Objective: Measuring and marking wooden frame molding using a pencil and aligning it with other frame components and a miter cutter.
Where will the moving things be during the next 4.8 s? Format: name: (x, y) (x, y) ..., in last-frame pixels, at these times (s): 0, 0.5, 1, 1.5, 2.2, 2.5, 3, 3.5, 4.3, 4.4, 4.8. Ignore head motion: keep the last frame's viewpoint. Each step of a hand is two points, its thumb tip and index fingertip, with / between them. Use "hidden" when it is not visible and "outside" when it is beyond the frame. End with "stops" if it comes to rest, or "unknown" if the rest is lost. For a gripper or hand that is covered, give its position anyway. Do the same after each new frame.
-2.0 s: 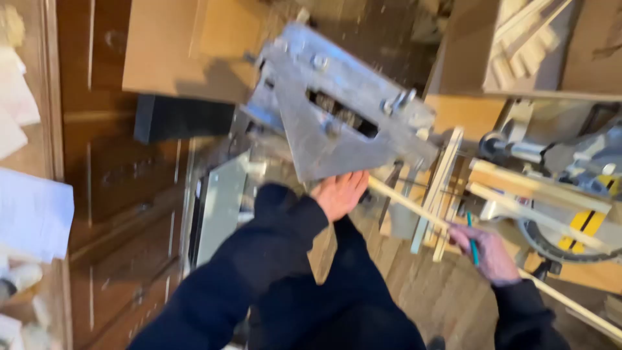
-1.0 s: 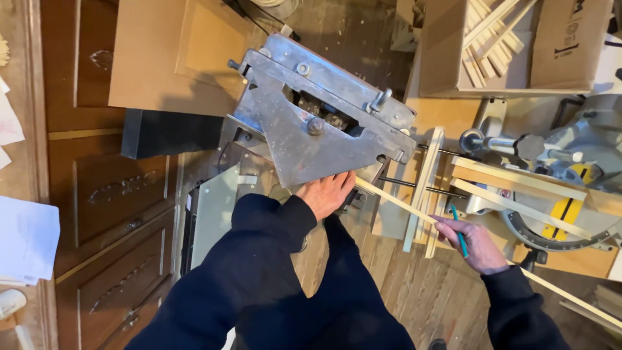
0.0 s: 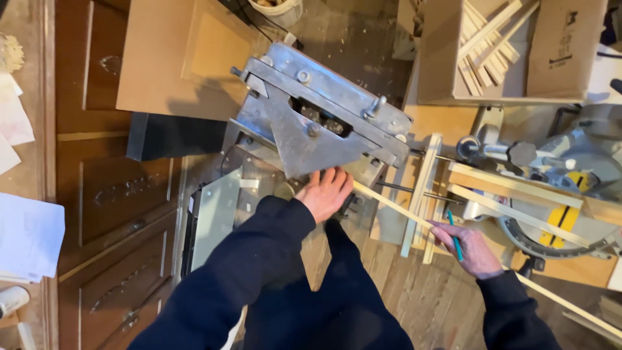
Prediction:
long wooden molding strip: (445, 234) (450, 235) (455, 241) (520, 297) outside outside (359, 283) outside outside outside (341, 335)
green pencil: (454, 235) (456, 234) (458, 238) (497, 280) (476, 349) outside (392, 326) (388, 342) (419, 337) (448, 290) (430, 223)
left hand: (337, 193)/(344, 173) (339, 190)/(346, 173) (336, 194)/(346, 175) (345, 203)/(358, 188) (280, 217)/(292, 200) (224, 215)/(236, 203) outside outside (82, 312)/(111, 297) (88, 298)/(112, 291) (84, 286)/(105, 301)
right hand: (435, 234)/(432, 222) (437, 232)/(432, 222) (437, 235)/(434, 228) (480, 275)/(477, 269) (456, 343)/(453, 328) outside/(422, 326) (375, 313)/(377, 296) (367, 321)/(376, 312) (398, 313)/(398, 296) (429, 276)/(435, 270) (402, 217)/(425, 218)

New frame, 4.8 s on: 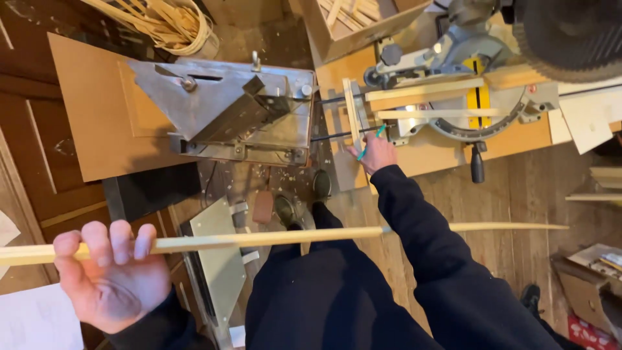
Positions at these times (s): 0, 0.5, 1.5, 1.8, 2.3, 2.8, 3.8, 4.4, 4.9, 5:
long wooden molding strip: (306, 235) (252, 242) (163, 323) (157, 331) (142, 336) (154, 339) (158, 332) (156, 334) outside outside
short mitered wooden molding piece: (352, 114) (373, 136) (223, 226) (180, 248) (163, 262) (170, 266) (167, 266) (167, 264) (154, 270) (152, 272)
green pencil: (371, 142) (403, 183) (242, 305) (240, 310) (231, 322) (235, 309) (226, 329) (230, 328) (229, 332) (228, 334)
left hand: (64, 259)/(83, 262) (30, 253)/(66, 255) (2, 313)/(25, 287) outside/(38, 311) outside/(1, 308) outside/(25, 308) (15, 339)/(6, 321) outside outside outside
right hand: (347, 149)/(367, 142) (381, 175)/(389, 159) (208, 277)/(193, 277) (207, 276)/(190, 288) (201, 285)/(180, 302) (200, 304)/(184, 284) (197, 298)/(174, 299) (199, 296)/(177, 295) (199, 301)/(176, 300) (197, 300)/(176, 301)

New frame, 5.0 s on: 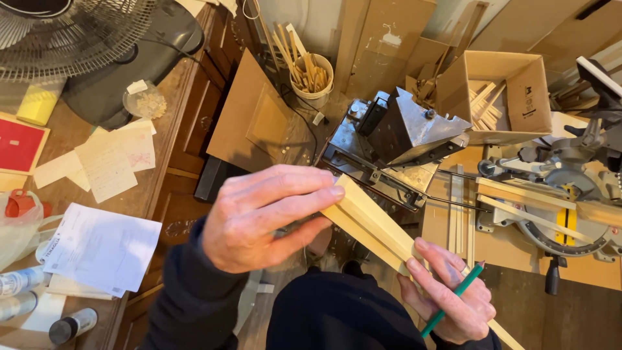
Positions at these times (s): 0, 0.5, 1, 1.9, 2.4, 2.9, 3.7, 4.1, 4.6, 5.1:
long wooden molding strip: (428, 266) (430, 265) (431, 264) (433, 263) (429, 266) (434, 269) (421, 259) (418, 255) (413, 260) (415, 260)
short mitered wooden molding piece: (362, 234) (365, 235) (365, 236) (365, 235) (356, 239) (340, 235) (312, 209) (315, 214) (309, 223) (311, 222)
green pencil: (453, 299) (455, 299) (454, 299) (454, 299) (455, 302) (449, 294) (460, 303) (453, 290) (422, 273) (423, 274)
left hand: (328, 218)/(336, 188) (330, 215)/(334, 187) (328, 219)/(335, 190) (322, 216)/(340, 186) (333, 242)/(339, 149) (386, 273)/(394, 236) (346, 235)/(337, 203) (348, 239)/(335, 206) (346, 246)/(329, 214) (349, 246)/(331, 213)
right hand: (403, 269)/(414, 256) (405, 267)/(416, 256) (405, 269)/(414, 257) (407, 268)/(415, 257) (403, 275)/(415, 258) (399, 272)/(410, 253) (445, 289)/(427, 261) (437, 272)/(431, 254) (385, 265)/(406, 249) (386, 263)/(407, 249)

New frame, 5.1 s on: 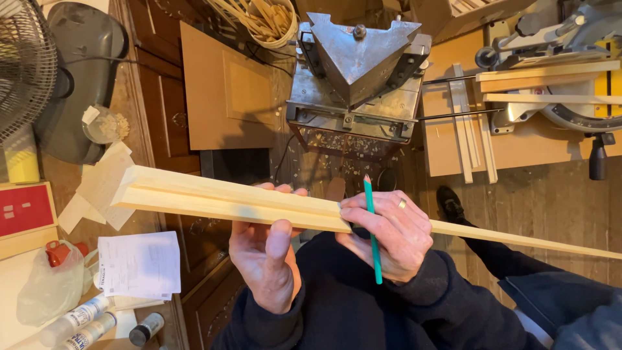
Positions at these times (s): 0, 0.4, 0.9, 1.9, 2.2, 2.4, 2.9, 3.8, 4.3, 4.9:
long wooden molding strip: (364, 215) (363, 210) (364, 209) (365, 207) (365, 207) (363, 205) (401, 222) (405, 169) (422, 162) (406, 159)
short mitered wooden molding piece: (233, 212) (228, 205) (231, 203) (226, 202) (225, 197) (216, 194) (226, 192) (468, 98) (459, 102) (459, 102)
green pencil: (373, 229) (411, 251) (413, 245) (396, 247) (398, 246) (435, 257) (331, 240) (485, 139) (516, 157) (502, 185)
left hand: (285, 223)/(265, 190) (274, 217)/(258, 184) (275, 215)/(259, 181) (277, 214)/(259, 188) (274, 212)/(259, 181) (262, 209)/(249, 176) (271, 208)/(260, 176) (281, 144)/(276, 129) (290, 132)/(283, 119) (266, 125)/(262, 116)
right hand: (336, 225)/(346, 210) (402, 258)/(378, 222) (380, 231)/(374, 222) (363, 230)/(371, 221) (367, 234)/(374, 223) (389, 238)/(384, 220) (301, 229)/(298, 210) (473, 134)/(481, 130) (501, 146)/(500, 149) (483, 187)/(482, 177)

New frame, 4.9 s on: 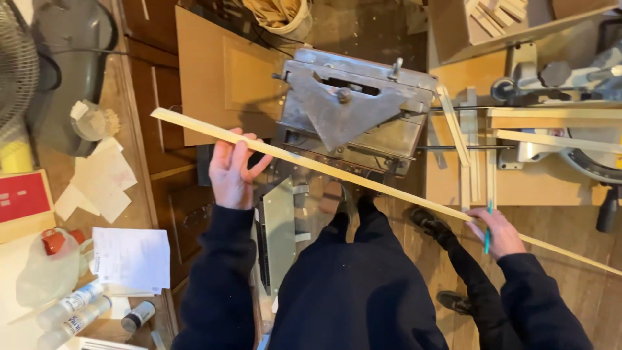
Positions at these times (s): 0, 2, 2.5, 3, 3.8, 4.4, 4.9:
long wooden molding strip: (389, 191) (440, 146) (451, 153) (444, 161) (468, 174) (458, 178) (448, 159)
green pencil: (488, 227) hidden hidden (523, 199) hidden hidden (392, 176)
left hand: (240, 144)/(239, 132) (290, 127)/(296, 117) (312, 139)/(318, 125) (308, 141)/(313, 130) (307, 132)/(311, 120) (313, 135)/(316, 125) (313, 135)/(316, 123)

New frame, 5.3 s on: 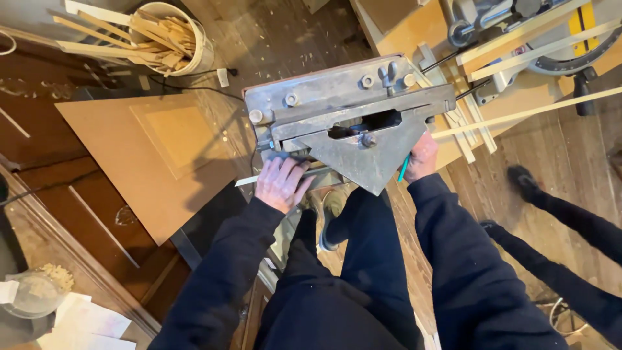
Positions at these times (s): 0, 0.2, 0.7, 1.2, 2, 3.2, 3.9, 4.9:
long wooden molding strip: (466, 128) (468, 128) (472, 129) (475, 128) (471, 129) (521, 124) (595, 106) (586, 90)
green pencil: (404, 166) (404, 165) (405, 166) (404, 166) (403, 164) (407, 138) (566, 129) (495, 147)
left hand: (310, 176)/(305, 162) (310, 177)/(306, 163) (310, 176)/(306, 163) (311, 175)/(305, 163) (309, 177)/(302, 167) (302, 159)/(296, 150) (298, 158)/(292, 149) (303, 169)/(298, 156)
right hand: (397, 143)/(397, 134) (393, 147)/(396, 139) (404, 137)/(400, 131) (400, 141)/(406, 129) (407, 143)/(405, 132) (399, 148)/(391, 131) (542, 114)/(551, 101) (478, 120)/(482, 115)

